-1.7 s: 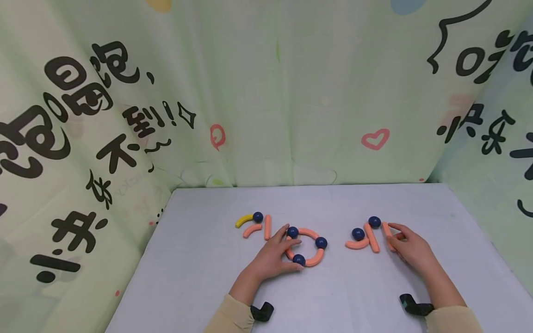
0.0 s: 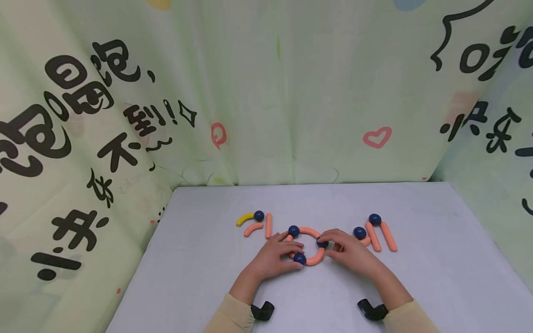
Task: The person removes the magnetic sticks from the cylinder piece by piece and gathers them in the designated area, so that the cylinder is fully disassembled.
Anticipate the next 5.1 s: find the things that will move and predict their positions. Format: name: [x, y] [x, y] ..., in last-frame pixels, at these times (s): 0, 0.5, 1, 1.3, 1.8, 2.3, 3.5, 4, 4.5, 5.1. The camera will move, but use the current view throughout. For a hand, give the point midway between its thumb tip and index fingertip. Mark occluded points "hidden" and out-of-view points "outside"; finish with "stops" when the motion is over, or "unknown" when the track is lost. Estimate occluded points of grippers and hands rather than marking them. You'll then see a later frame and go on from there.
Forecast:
curved pink magnetic stick: [317, 259] [316, 260] [315, 260] [317, 261] [316, 260] [318, 261] [318, 261] [320, 258] [333, 249] [377, 238]
right hand: [327, 245] [321, 255] [321, 255] [321, 256] [321, 256] [321, 257] [322, 256] [323, 255] [336, 247] [379, 236]

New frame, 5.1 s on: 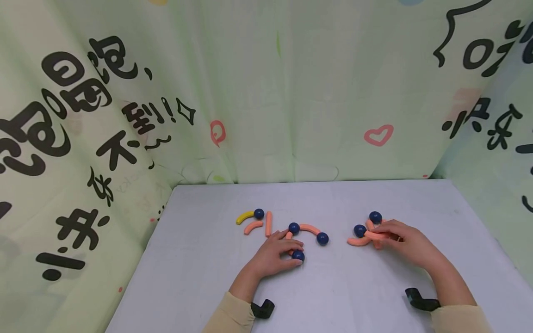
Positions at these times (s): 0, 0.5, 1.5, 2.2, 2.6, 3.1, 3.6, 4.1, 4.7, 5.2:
curved pink magnetic stick: [377, 236] [402, 233] stops
dark blue magnetic ball: [322, 239] [322, 239] [322, 239] [322, 239] [322, 237] [322, 238] [324, 238] [326, 234] [353, 217] [386, 206]
right hand: [379, 234] [405, 230] [402, 226] [341, 233] [327, 233] [325, 234] [325, 234] [328, 230] [355, 213] [388, 202]

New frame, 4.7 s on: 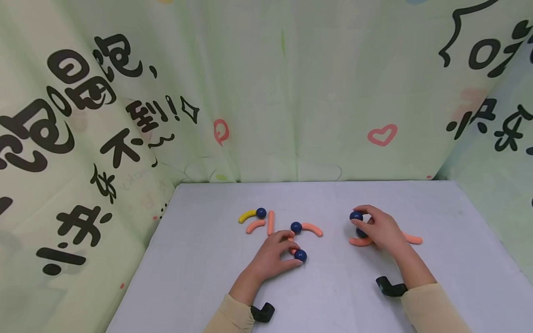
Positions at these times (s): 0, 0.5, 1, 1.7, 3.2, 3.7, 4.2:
dark blue magnetic ball: [356, 217] [390, 207] [392, 216] stops
right hand: [358, 214] [391, 203] [394, 211] [400, 210] [324, 216] [312, 222] [307, 224]

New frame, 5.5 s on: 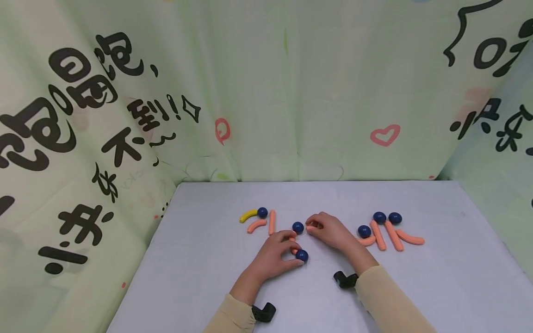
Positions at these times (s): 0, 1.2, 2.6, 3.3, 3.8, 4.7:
curved pink magnetic stick: [315, 228] [348, 210] [357, 215] stops
right hand: [313, 225] [349, 208] [351, 210] [320, 218] [303, 225] [303, 224]

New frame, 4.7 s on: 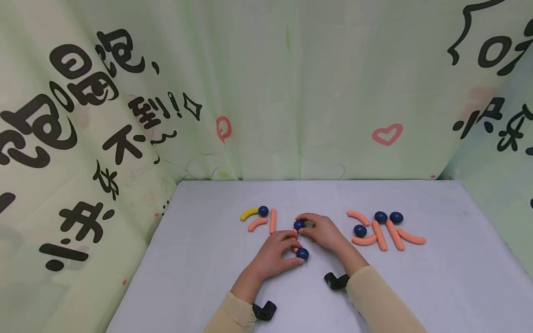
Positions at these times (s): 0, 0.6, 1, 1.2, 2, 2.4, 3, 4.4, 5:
dark blue magnetic ball: [299, 226] [303, 222] [308, 221] [317, 220] [342, 219] stops
curved pink magnetic stick: [294, 240] [294, 241] [294, 240] [295, 238] [297, 236] [298, 234] [299, 233] stops
right hand: [304, 223] [307, 220] [313, 218] [322, 218] [346, 217] [347, 217] [347, 216] [307, 229] [308, 230]

